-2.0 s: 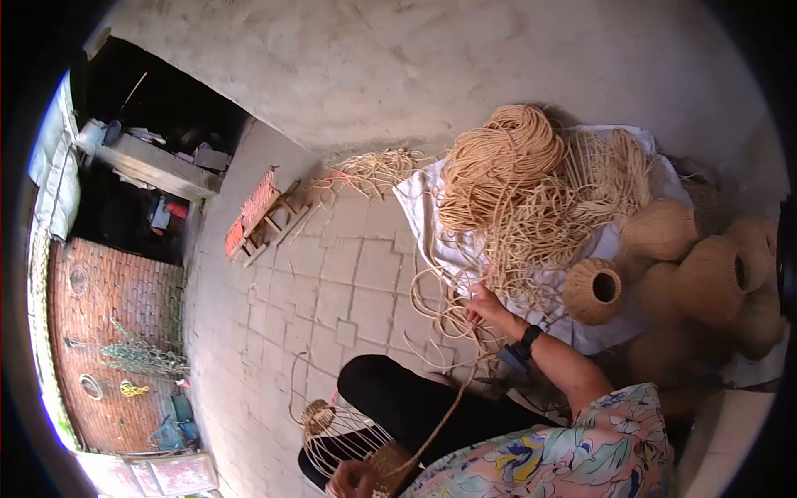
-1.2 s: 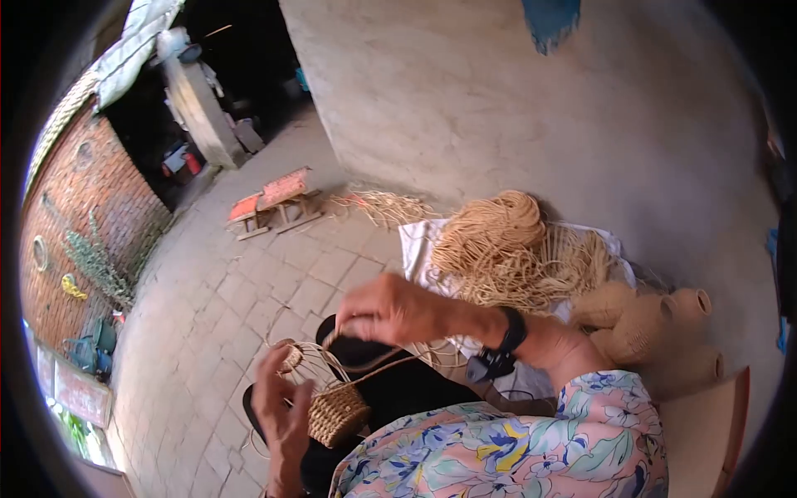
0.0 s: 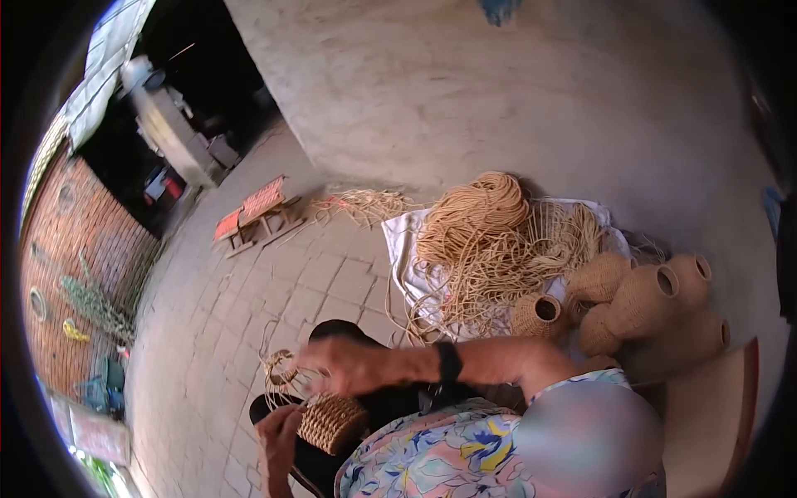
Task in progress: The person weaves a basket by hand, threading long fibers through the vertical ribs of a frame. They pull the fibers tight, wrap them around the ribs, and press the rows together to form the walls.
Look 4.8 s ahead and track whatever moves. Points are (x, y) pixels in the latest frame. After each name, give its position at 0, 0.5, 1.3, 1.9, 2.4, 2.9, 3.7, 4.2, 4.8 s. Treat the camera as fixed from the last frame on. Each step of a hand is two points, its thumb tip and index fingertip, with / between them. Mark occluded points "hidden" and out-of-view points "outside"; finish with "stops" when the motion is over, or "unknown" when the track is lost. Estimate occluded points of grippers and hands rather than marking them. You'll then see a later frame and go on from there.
partly woven basket with ribbed frame: (318, 411) (319, 407) (310, 396) (319, 407) (315, 411) (312, 409) (308, 406) (319, 399) (315, 400)
long tan fiber cord: (305, 396) (363, 377) (405, 361) (421, 355) (347, 392) (347, 390) (308, 354) (280, 374) (337, 376)
left hand: (297, 414)/(299, 410) (311, 447)/(310, 436) (319, 457)/(315, 442) (321, 464)/(314, 449) (325, 454)/(317, 437) (322, 455)/(316, 436) (275, 404)/(274, 394) (292, 414)/(292, 406) (307, 406)/(305, 398)
right hand: (311, 385)/(298, 370) (394, 350)/(395, 348) (362, 421)/(356, 412) (376, 401)/(373, 401) (366, 375)/(365, 380) (367, 373)/(370, 376) (323, 351)/(324, 356) (288, 373)/(288, 376) (350, 374)/(353, 371)

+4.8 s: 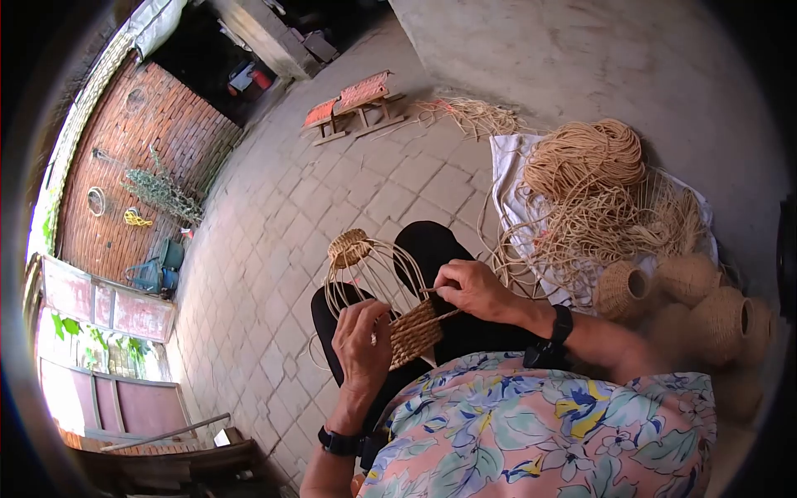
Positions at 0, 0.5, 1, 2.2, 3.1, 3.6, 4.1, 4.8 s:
long tan fiber cord: (427, 290) (410, 288) (411, 287) (395, 277) (352, 309) (359, 314) (374, 314) (358, 310)
left hand: (383, 317)/(384, 309) (397, 304)/(406, 287) (398, 303)/(406, 287) (385, 315)/(383, 307) (315, 331)/(312, 330) (344, 330)/(338, 314) (359, 323)/(355, 286) (338, 341)/(335, 322)
right hand: (440, 290)/(445, 288) (417, 291)/(417, 287) (417, 297)/(417, 290) (402, 276)/(407, 272) (405, 274)/(399, 271) (386, 306)/(380, 303) (394, 313)/(388, 309) (374, 278)/(384, 272)

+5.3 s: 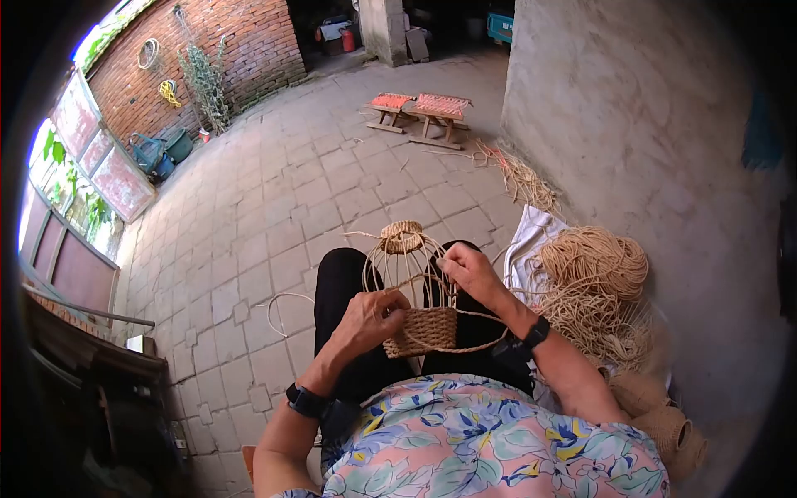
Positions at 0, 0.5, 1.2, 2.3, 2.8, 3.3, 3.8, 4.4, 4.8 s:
long tan fiber cord: (421, 279) (410, 304) (414, 303) (409, 297) (414, 309) (412, 310) (412, 308) (495, 318) (506, 321)
long tan fiber cord: (463, 350) (458, 354) (461, 352) (457, 355) (456, 356) (456, 356) (453, 350) (432, 348) (424, 345)
right hand: (441, 265)/(451, 267) (411, 303)/(423, 307) (419, 302)/(424, 300) (416, 298)/(411, 288) (430, 313)/(426, 306) (426, 315)/(424, 308) (423, 315)/(421, 306) (405, 304)/(418, 302) (412, 307)/(425, 296)

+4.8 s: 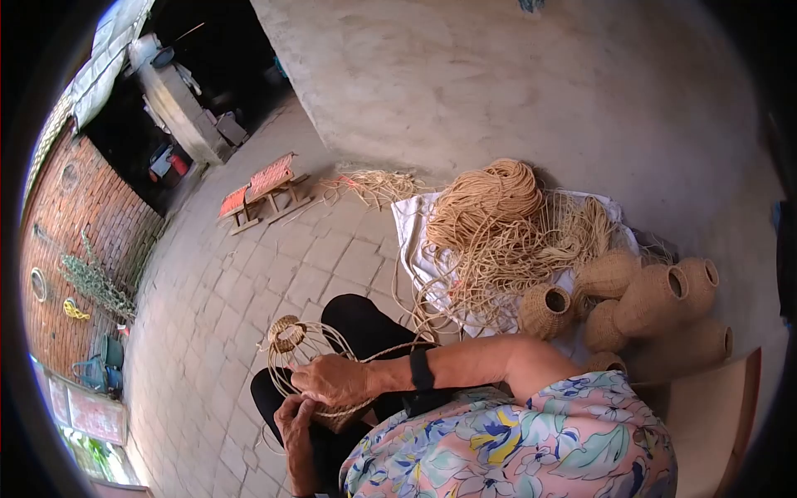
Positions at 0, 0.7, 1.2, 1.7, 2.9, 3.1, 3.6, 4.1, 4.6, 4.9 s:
partly woven basket with ribbed frame: (318, 377) (324, 382) (312, 377) (312, 391) stops
long tan fiber cord: (396, 349) (388, 350) (306, 388) stops
long tan fiber cord: (351, 411) (354, 407) (364, 400) (368, 397) (360, 395) stops
left hand: (311, 401)/(313, 402) (308, 396)/(300, 395) (307, 396)/(301, 394) (312, 396)/(306, 394) (305, 396)/(301, 392) stops
right hand: (306, 398)/(309, 383) (300, 384)/(304, 375) (314, 387)/(311, 380) (298, 377)/(300, 374) (311, 383)/(307, 382) (312, 384)/(307, 383) (303, 384)/(298, 380) stops

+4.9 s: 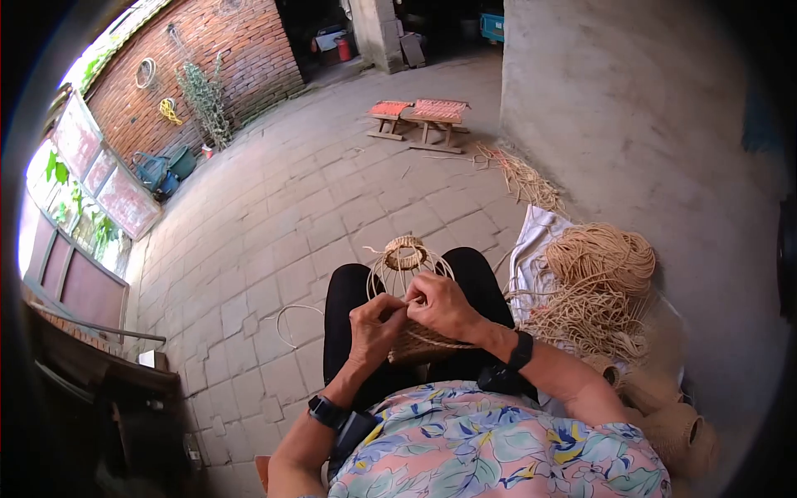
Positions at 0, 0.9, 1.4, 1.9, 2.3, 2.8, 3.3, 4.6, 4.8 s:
long tan fiber cord: (408, 304) (416, 308) (414, 305) (426, 294) (435, 301) (489, 315) (453, 308) (502, 301) (517, 297)
long tan fiber cord: (448, 345) (457, 342) (454, 340) (462, 332) (472, 334) (501, 324) (518, 328) (518, 328) (519, 335)
left hand: (406, 309)/(402, 305) (409, 316)/(407, 311) (407, 310)/(403, 306) (404, 313)/(404, 314) (409, 313)/(408, 313) (407, 308)/(413, 306) (408, 308)/(418, 309) (386, 291)/(387, 285) (443, 299)/(450, 292)
right hand: (412, 302)/(416, 298) (420, 307)/(419, 301) (420, 303)/(419, 296) (441, 285)/(435, 267) (445, 303)/(445, 295) (491, 291)/(492, 282) (455, 315)/(459, 310) (512, 302)/(507, 303) (481, 311)/(473, 322)

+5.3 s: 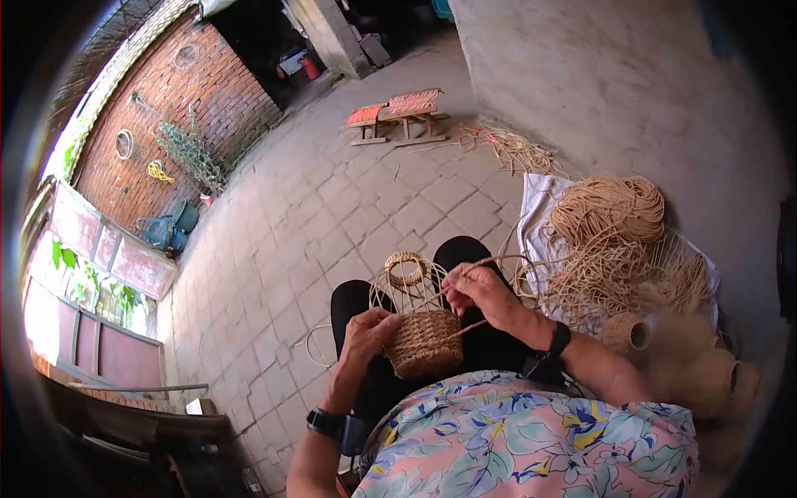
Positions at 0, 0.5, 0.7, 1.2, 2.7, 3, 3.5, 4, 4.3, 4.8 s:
long tan fiber cord: (471, 327) (471, 327) (471, 327) (471, 327) (462, 251) (434, 252) (447, 298) (438, 295) (512, 303) (492, 260)
long tan fiber cord: (467, 270) (431, 240) (426, 230) (465, 298) (488, 330) stops
left hand: (397, 316)/(396, 324) (404, 317)/(403, 322) (405, 321)/(404, 323) (397, 320)/(391, 313) (415, 308)/(421, 313) (411, 311)/(417, 316) (395, 318)/(400, 329) (396, 323)/(400, 334) stops
right hand: (452, 281)/(445, 287) (393, 289)/(396, 285) (402, 293)/(394, 278) (483, 277)/(476, 290) (464, 252)/(463, 252) (432, 267)/(432, 264) (468, 296)/(462, 298) (442, 296)/(453, 295) (469, 262)/(484, 248) (536, 247)/(538, 247)

